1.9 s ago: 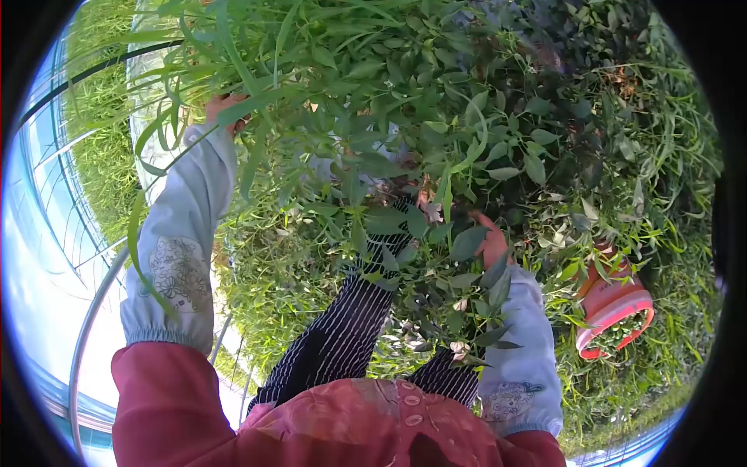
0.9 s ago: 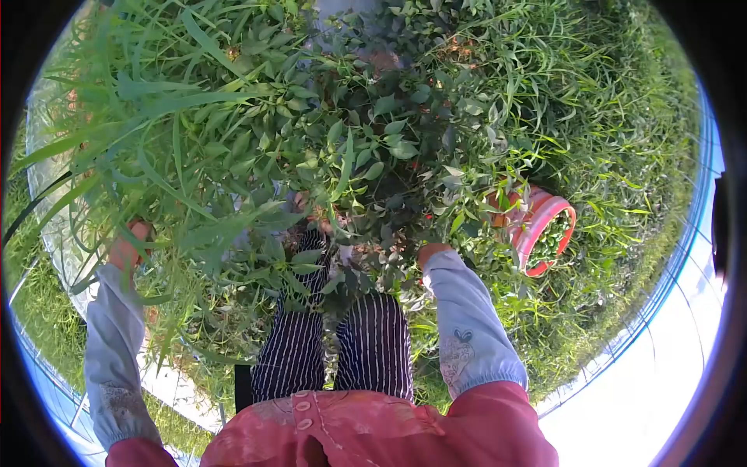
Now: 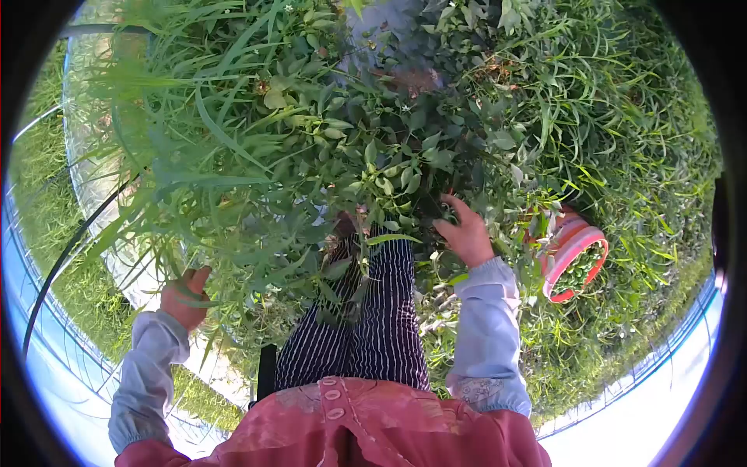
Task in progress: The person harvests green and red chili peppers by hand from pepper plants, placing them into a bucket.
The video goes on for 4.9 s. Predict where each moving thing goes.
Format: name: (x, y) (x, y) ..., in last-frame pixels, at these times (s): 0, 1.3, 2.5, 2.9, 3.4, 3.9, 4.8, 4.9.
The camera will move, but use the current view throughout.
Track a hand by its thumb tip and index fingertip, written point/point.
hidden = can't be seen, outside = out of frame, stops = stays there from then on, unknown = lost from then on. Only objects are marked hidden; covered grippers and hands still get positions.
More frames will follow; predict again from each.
left hand: (206, 289)/(207, 273) (286, 154)/(290, 136) (283, 167)/(278, 150) (313, 195)/(313, 186) (279, 133)/(285, 131) (329, 111)/(325, 100) (314, 142)/(320, 143) (307, 144)/(315, 147)
right hand: (437, 223)/(441, 199) (357, 140)/(345, 131) (311, 174)/(316, 162) (311, 174)/(311, 159) (311, 187)/(308, 175) (305, 189)/(305, 181) (289, 197)/(281, 187) (287, 192)/(274, 179)

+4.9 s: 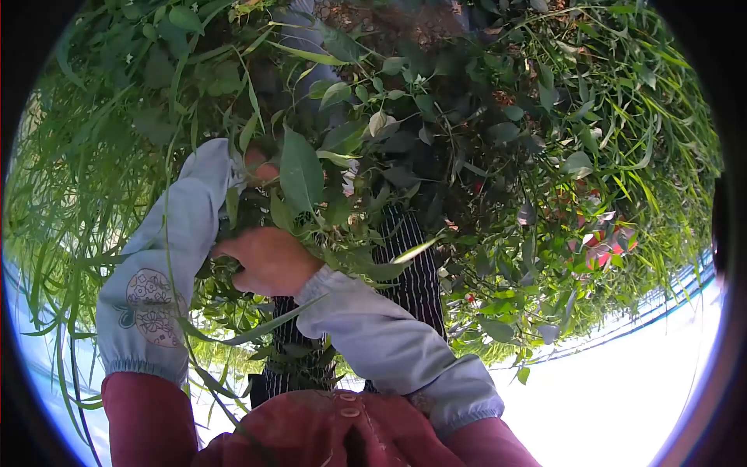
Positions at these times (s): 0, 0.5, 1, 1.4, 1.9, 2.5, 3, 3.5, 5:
left hand: (261, 146)/(276, 138) (243, 190)/(258, 169) (227, 190)/(247, 168) (269, 144)/(288, 126) (149, 96)/(170, 80) (186, 186)/(194, 175) (156, 182)/(171, 168) (188, 213)/(199, 195) (159, 268)/(163, 249)
right hand: (246, 273)/(223, 253) (272, 241)/(273, 207) (252, 246)/(246, 205) (254, 236)/(247, 215) (263, 251)/(249, 221) (261, 243)/(261, 239) (261, 241)/(261, 238) (263, 249)/(260, 237) (261, 258)/(262, 241)

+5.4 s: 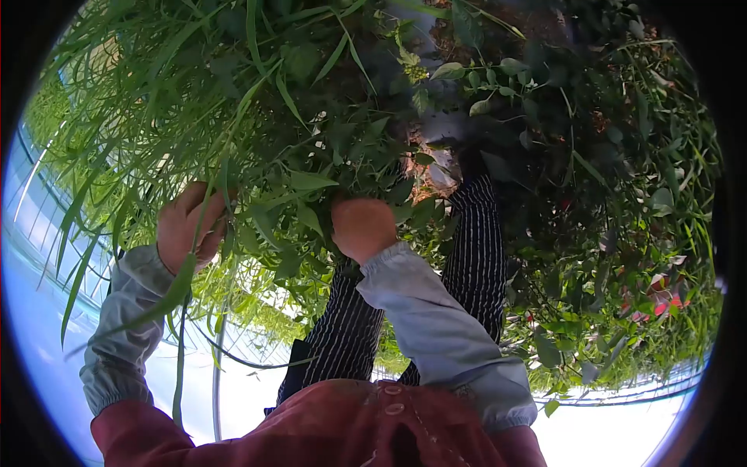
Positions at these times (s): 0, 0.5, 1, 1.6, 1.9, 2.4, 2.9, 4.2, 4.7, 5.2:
handful of green chili peppers: hidden hidden hidden hidden hidden hidden (494, 400) (626, 460) hidden (639, 405)
left hand: (227, 214)/(233, 191) (362, 87)/(371, 73) (241, 90)/(256, 77) (212, 116)/(228, 98) (241, 126)/(247, 96) (182, 242)/(178, 184) (487, 427)/(590, 341) unknown
right hand: (342, 226)/(347, 211) (341, 223)/(341, 217) (343, 224)/(342, 214) (344, 232)/(345, 213) (343, 233)/(344, 211) (420, 264)/(447, 194) (524, 390)/(539, 306) (604, 466)/(643, 424) (644, 443)/(665, 412) (625, 419)/(642, 396)

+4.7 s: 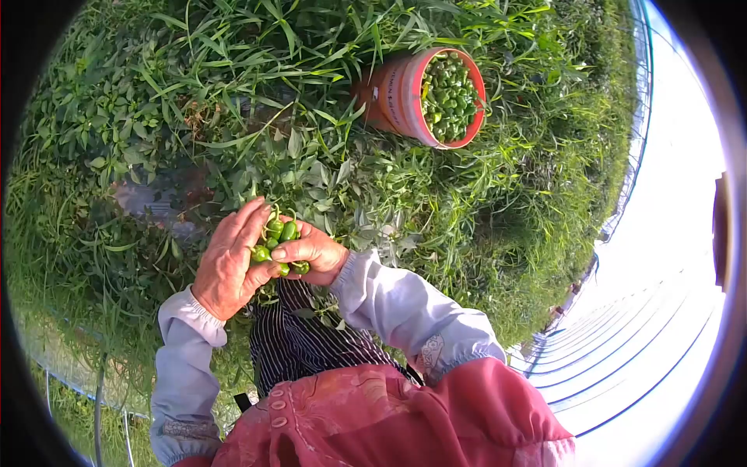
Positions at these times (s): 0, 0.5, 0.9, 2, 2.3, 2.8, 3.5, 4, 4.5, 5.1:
handful of green chili peppers: (278, 243) (357, 210) hidden hidden hidden hidden hidden hidden hidden hidden
left hand: (282, 268)/(266, 209) (339, 225)/(332, 216) (300, 213)/(290, 210) (194, 266)/(188, 262) (181, 229)/(177, 230) (165, 145)/(176, 129) (165, 119)/(172, 115) (183, 139)/(192, 132) (148, 163)/(157, 157) (127, 92)/(128, 93)
right hand: (277, 254)/(266, 229) (348, 236)/(339, 211) (459, 128)/(471, 124) (270, 184)/(264, 173) (216, 191)/(210, 183) (200, 159)/(205, 140) (279, 159)/(294, 155) (266, 147)/(268, 140) (232, 150)/(231, 137) (184, 151)/(184, 146)

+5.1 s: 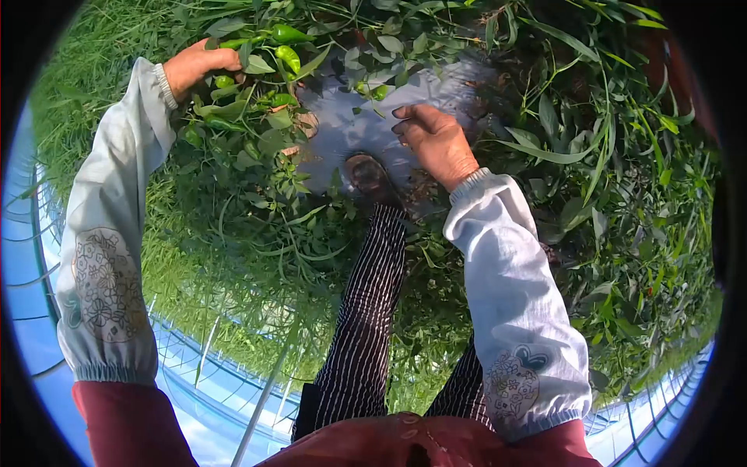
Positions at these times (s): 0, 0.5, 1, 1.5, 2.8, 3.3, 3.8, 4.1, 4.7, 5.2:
handful of green chili peppers: hidden hidden (383, 153) hidden (404, 154) (392, 162) (378, 172) (401, 179) (399, 197) (398, 214)
left hand: (237, 62)/(244, 62) (292, 95)/(295, 86) (345, 120)/(347, 109) (344, 122)/(356, 99) (341, 118)/(349, 109) (348, 125)/(358, 118) (323, 123)/(356, 121) (325, 132)/(344, 129) (346, 146)/(349, 131) (353, 141)/(364, 130)
right hand: (401, 126)/(398, 115) (324, 95)/(341, 71) (361, 172)/(372, 180) (357, 131)/(370, 98) (379, 161)/(377, 142) (338, 164)/(342, 162) (360, 163)/(359, 160) (387, 167)/(377, 153) (380, 152)/(399, 132) (380, 220)/(375, 209)

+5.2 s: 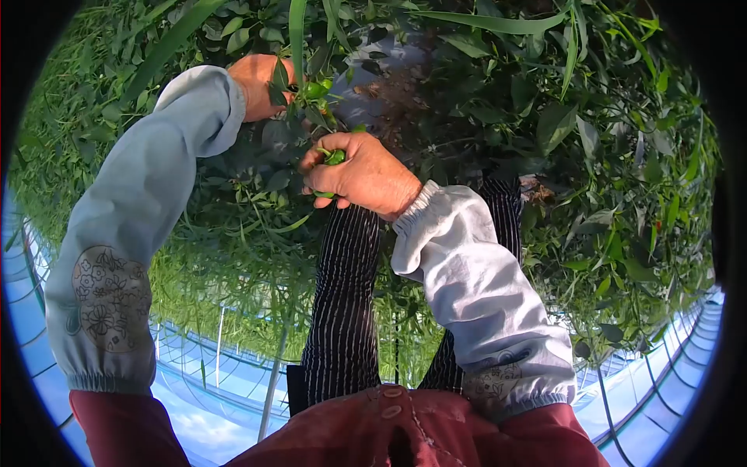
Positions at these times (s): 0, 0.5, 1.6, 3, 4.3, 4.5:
handful of green chili peppers: (333, 163) hidden (364, 161) (362, 107) hidden hidden
left hand: (283, 99)/(293, 85) (280, 110)/(291, 97) (301, 66)/(306, 60) (255, 85)/(262, 84) (299, 137)/(295, 129) (287, 122)/(284, 116)
right hand: (311, 175)/(308, 164) (309, 117)/(302, 93) (368, 154)/(346, 128) (352, 122)/(353, 107) (369, 156)/(371, 143) (382, 138)/(386, 133)

